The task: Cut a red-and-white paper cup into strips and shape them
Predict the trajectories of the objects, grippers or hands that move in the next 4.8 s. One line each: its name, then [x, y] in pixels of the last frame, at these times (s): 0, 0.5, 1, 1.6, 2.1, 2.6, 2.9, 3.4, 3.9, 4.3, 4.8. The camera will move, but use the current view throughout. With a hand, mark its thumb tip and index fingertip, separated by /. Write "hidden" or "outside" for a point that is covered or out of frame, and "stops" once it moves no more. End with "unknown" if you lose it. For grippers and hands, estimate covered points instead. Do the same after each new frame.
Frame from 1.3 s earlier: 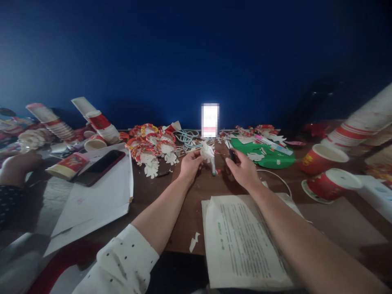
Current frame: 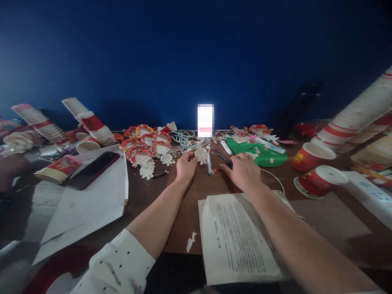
white paper cutout figure: [201, 155] [200, 156] [205, 160] [210, 166] [209, 167] [209, 167] [210, 166] [212, 175] stops
black-handled scissors: [224, 158] [233, 161] stops
white marker pen: [209, 164] [209, 160] [217, 157] stops
left hand: [198, 157]/[197, 154] [196, 157]/[196, 154] [201, 161]/[200, 156] [203, 167]/[204, 160] [203, 167]/[204, 160] [203, 166]/[203, 160] [204, 166]/[204, 160] [208, 164]/[205, 159] [203, 164]/[203, 158] [203, 164]/[204, 159] [204, 165]/[206, 161]
right hand: [222, 164]/[230, 162] [213, 171]/[212, 163] [219, 164]/[221, 157] [222, 164]/[221, 156] [224, 163]/[223, 156] [226, 162]/[225, 156] [224, 162]/[223, 156] [222, 162]/[221, 159] stops

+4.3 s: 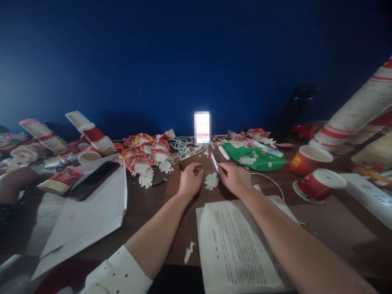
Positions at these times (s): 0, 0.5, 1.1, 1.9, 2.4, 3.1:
right hand: [220, 168]/[217, 165] [219, 169]/[216, 165] [214, 169]/[213, 165] [212, 170]/[212, 167] stops

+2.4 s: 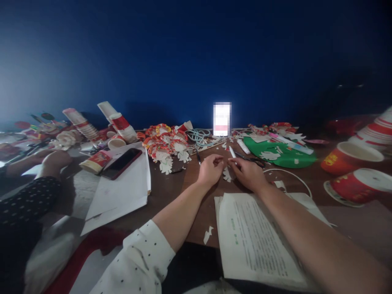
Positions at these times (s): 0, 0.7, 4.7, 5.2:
left hand: [222, 162]/[224, 158] [215, 159]/[216, 156] [245, 168]/[239, 167] [247, 167]/[242, 168]

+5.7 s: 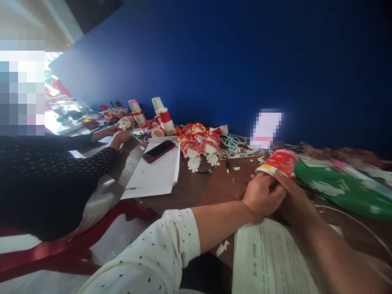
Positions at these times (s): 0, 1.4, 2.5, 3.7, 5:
red patterned paper cup: [279, 164] [279, 165] [289, 170] [301, 181] [262, 162]
pink round cap: [287, 154] [290, 154] [305, 160] [317, 170] [266, 154]
left hand: [283, 186]/[284, 187] [281, 180]/[277, 181] [287, 188]/[286, 191] [299, 192]/[295, 199] [268, 176]/[264, 184]
right hand: [275, 170]/[261, 170] [274, 173]/[266, 170] [292, 167]/[286, 169] [304, 168]/[297, 173] [277, 180]/[277, 175]

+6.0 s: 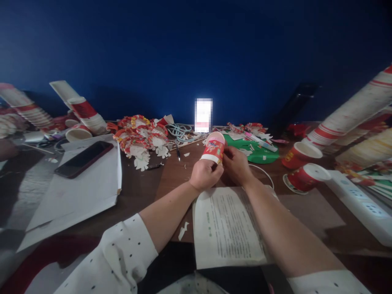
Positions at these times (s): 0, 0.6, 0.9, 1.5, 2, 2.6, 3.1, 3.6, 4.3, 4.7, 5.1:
red patterned paper cup: [214, 149] [217, 152] [187, 137] [194, 140] [202, 141] [215, 141] [225, 152] [212, 150] [211, 156] [206, 151] [190, 142]
red patterned paper cup: hidden [217, 137] [217, 137] [220, 143] [224, 147] [294, 135] hidden hidden hidden hidden hidden
pink round cap: [216, 137] [220, 143] [183, 124] [193, 129] [208, 134] [225, 136] [236, 143] [216, 144] [220, 148] [248, 141] [202, 181]
left hand: [220, 164]/[213, 173] [223, 168]/[216, 176] [198, 144]/[202, 145] [201, 147]/[201, 158] [203, 150]/[202, 147] [212, 152]/[210, 151] [230, 168]/[228, 160] [204, 146]/[211, 146] [210, 147]/[211, 151] [201, 143]/[205, 142] [183, 135]/[187, 135]
right hand: [220, 153]/[218, 152] [222, 152]/[224, 155] [219, 149]/[223, 157] [227, 144]/[234, 148] [222, 147]/[226, 152] [226, 139]/[222, 144] [229, 140]/[224, 143] [207, 152]/[212, 145] [229, 148]/[228, 146] [247, 143]/[247, 145] [203, 174]/[198, 172]

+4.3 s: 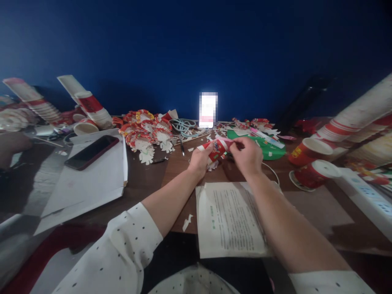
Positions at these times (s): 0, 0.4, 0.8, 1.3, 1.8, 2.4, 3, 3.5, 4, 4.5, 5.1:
black-handled scissors: [232, 155] [232, 155] hidden hidden hidden hidden hidden hidden [227, 151] [224, 146] [214, 147]
red patterned paper cup: [216, 150] [210, 145] [194, 137] [197, 137] [199, 133] [218, 140] [209, 148] [200, 138] [197, 138] [197, 136] [204, 135]
pink round cap: [225, 143] [254, 136] [207, 175] hidden hidden hidden hidden hidden hidden hidden hidden
left hand: [215, 141]/[216, 146] [205, 137]/[209, 137] [188, 130]/[192, 129] [191, 130]/[195, 130] [204, 136]/[203, 133] [215, 141]/[218, 143] [196, 133]/[211, 139] [191, 131]/[198, 129] [191, 132]/[195, 127] [190, 130]/[196, 128] [195, 133]/[200, 129]
right hand: [234, 142]/[233, 141] [252, 138]/[253, 141] [208, 167]/[203, 165] [203, 154]/[203, 158] [213, 142]/[215, 137] [216, 140]/[230, 124] [196, 159]/[212, 128] [215, 143]/[215, 135] [232, 157]/[231, 151] [224, 149]/[223, 141] [207, 149]/[212, 145]

